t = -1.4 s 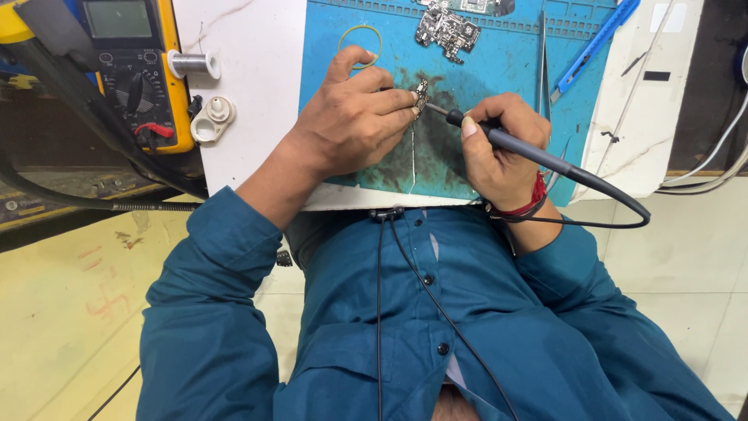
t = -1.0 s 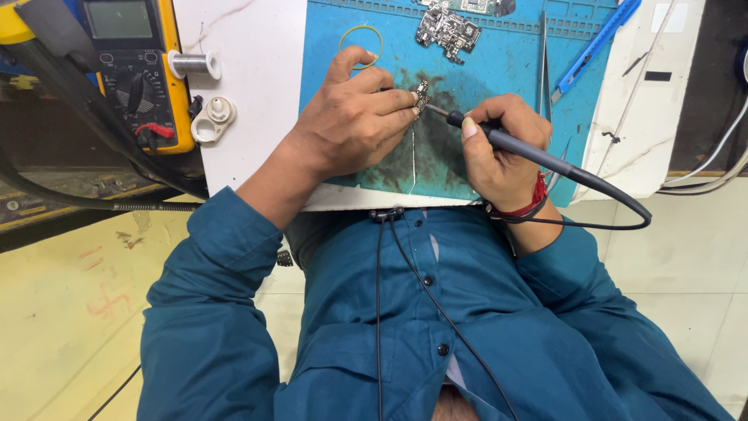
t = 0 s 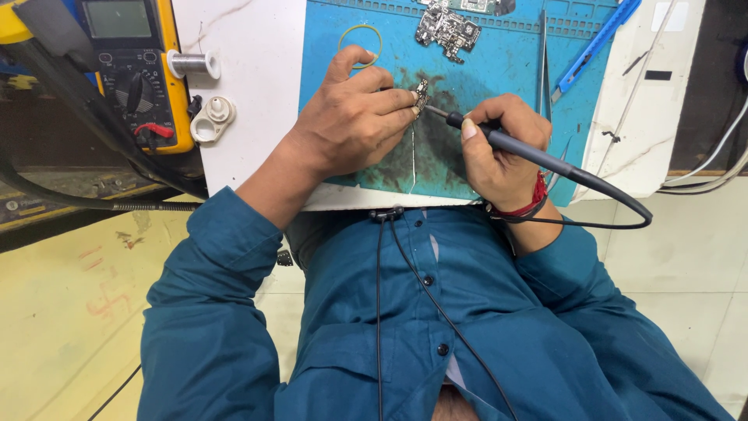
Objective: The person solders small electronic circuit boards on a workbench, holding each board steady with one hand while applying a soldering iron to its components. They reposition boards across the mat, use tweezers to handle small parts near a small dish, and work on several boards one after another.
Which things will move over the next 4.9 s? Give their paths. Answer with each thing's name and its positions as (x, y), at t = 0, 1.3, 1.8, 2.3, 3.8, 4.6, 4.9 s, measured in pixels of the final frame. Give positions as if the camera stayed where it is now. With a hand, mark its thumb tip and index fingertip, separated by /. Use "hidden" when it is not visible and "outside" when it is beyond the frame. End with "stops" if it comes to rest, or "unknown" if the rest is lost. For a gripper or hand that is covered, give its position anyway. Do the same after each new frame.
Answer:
grey soldering iron: (515, 146) (514, 148) (514, 149) (512, 149) (536, 124) (518, 152) (520, 152)
small narrow circuit board: (421, 96) (421, 96) (421, 96) (420, 96) (421, 117) (432, 121) (432, 121)
left hand: (401, 120)/(408, 114) (400, 120)/(408, 114) (405, 122)/(410, 113) (403, 122)/(408, 114) (420, 140)/(422, 78) (424, 148)/(424, 117) (424, 147)/(425, 118)
right hand: (469, 120)/(476, 122) (468, 121)/(474, 123) (467, 124)/(473, 124) (465, 124)/(472, 125) (505, 101)/(516, 84) (470, 121)/(476, 123) (471, 119)/(479, 123)

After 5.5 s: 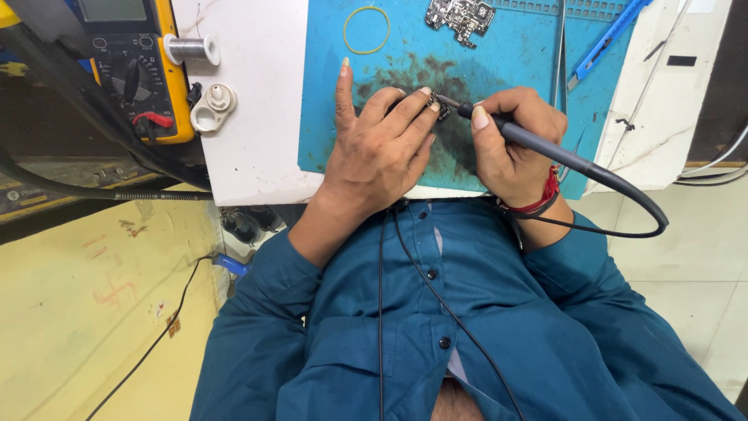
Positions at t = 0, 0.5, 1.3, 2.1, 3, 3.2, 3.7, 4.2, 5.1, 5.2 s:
grey soldering iron: (529, 140) (529, 140) (529, 139) (529, 139) (529, 139) (528, 139) (528, 139) (528, 140) (550, 131) (543, 146)
left hand: (431, 135)/(432, 104) (429, 136)/(433, 103) (429, 136)/(432, 104) (427, 137)/(433, 104) (427, 136)/(431, 105) (427, 136)/(432, 104) (427, 137)/(432, 103) (426, 138)/(431, 105) (424, 132)/(427, 75) (426, 129)/(426, 83)
right hand: (479, 107)/(486, 110) (479, 108)/(486, 110) (478, 107)/(485, 109) (479, 107)/(486, 109) (478, 106)/(485, 108) (477, 107)/(485, 108) (478, 108)/(485, 110) (479, 110)/(486, 112) (513, 100)/(517, 89) (502, 111)/(503, 109)

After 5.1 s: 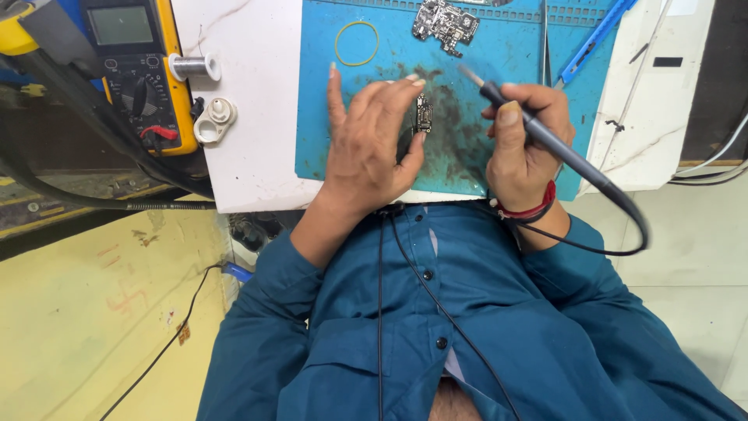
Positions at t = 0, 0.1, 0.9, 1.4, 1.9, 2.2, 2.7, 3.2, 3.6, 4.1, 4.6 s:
grey soldering iron: (542, 134) (536, 149) (532, 144) stops
small narrow circuit board: (422, 113) (425, 114) (428, 97) stops
left hand: (420, 138)/(420, 83) (422, 136)/(420, 91) (423, 125)/(424, 109) stops
right hand: (504, 105)/(509, 94) (494, 116)/(496, 114) (481, 118)/(489, 117) (479, 119)/(486, 117) (479, 116)/(488, 116) (478, 116)/(487, 115) (477, 116)/(486, 115) (477, 118)/(485, 117) stops

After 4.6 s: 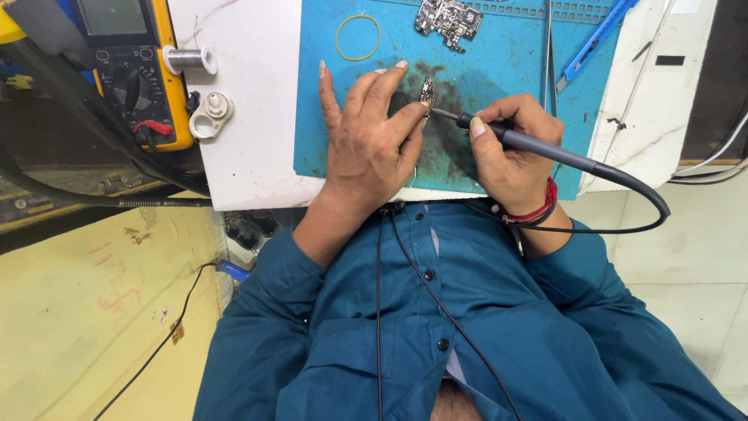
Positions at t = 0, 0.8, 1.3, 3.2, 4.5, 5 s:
left hand: (422, 123)/(424, 109) (423, 122)/(423, 109) (422, 122)/(423, 109) (422, 122)/(424, 108) (421, 123)/(422, 109) (421, 124)/(427, 68)
right hand: (478, 120)/(486, 119) (480, 113)/(488, 114) (479, 113)/(487, 114) (476, 120)/(484, 119) (477, 114)/(485, 112) (491, 98)/(507, 84)

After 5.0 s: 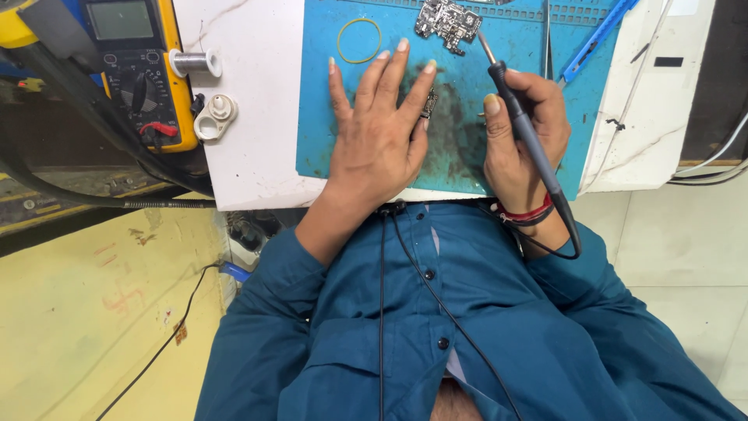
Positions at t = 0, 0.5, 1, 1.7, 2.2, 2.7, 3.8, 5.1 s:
left hand: (422, 125)/(427, 70) (429, 128)/(419, 98) (429, 127)/(422, 107) stops
right hand: (491, 100)/(506, 86) (482, 110)/(485, 112) (474, 112)/(478, 115) (474, 111)/(480, 115) (475, 110)/(480, 114) (476, 111)/(481, 116) (475, 113)/(479, 118) (476, 118)/(479, 122)

